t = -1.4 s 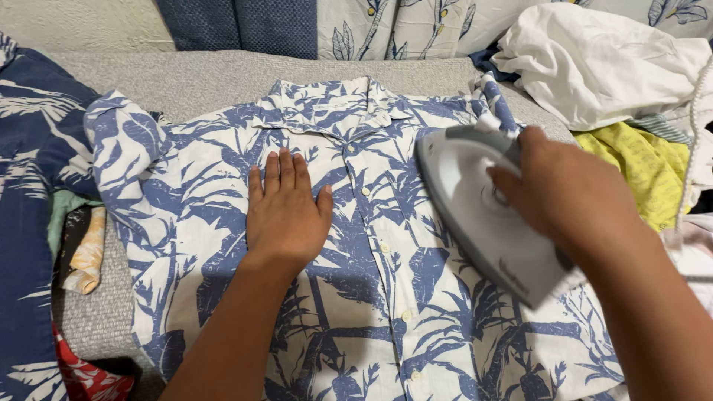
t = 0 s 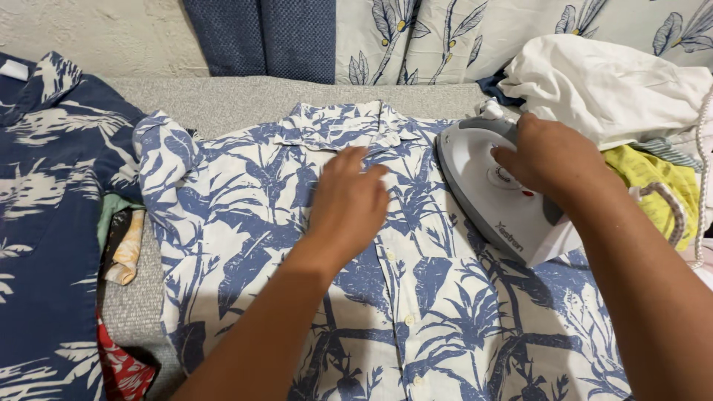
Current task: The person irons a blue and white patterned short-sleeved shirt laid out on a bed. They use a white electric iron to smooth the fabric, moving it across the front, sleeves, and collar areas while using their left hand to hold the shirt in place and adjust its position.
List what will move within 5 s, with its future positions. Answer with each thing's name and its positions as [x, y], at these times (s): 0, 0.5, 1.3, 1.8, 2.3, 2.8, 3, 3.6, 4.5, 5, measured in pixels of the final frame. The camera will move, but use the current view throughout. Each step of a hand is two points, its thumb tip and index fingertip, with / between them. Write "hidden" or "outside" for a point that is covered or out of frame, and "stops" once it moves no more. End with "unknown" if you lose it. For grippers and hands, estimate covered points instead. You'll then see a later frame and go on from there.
white and grey electric iron: [507, 187] [498, 228] [450, 194] [444, 153] [464, 155] [555, 246] [531, 219] [475, 154] [645, 316] [608, 186]
left hand: [381, 189]/[383, 172] [360, 163]/[363, 145] [358, 163]/[364, 127] [362, 164]/[363, 132] [370, 168]/[375, 153] [372, 167]/[374, 154] [372, 168]/[376, 155] [375, 170]/[382, 163] [393, 174]/[385, 168] [482, 214]/[459, 173]
right hand: [496, 152]/[526, 145] [484, 196]/[513, 180] [438, 164]/[459, 146] [432, 125]/[453, 113] [452, 126]/[472, 121] [547, 207]/[590, 207] [520, 184]/[553, 181] [462, 127]/[479, 125] [641, 284]/[666, 280] [601, 159]/[640, 148]

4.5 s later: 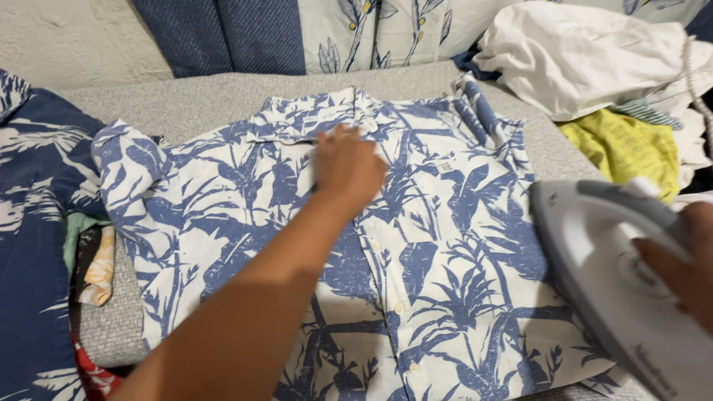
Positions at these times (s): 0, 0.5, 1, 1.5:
white and grey electric iron: [635, 278] [593, 152] [542, 104] [549, 100]
left hand: [375, 160]/[367, 155] [468, 193]/[442, 153] [464, 188]/[425, 151] [283, 141]/[269, 120]
right hand: [629, 247]/[654, 241] [584, 125]/[622, 111] [531, 82]/[557, 61] [530, 182]/[561, 191]

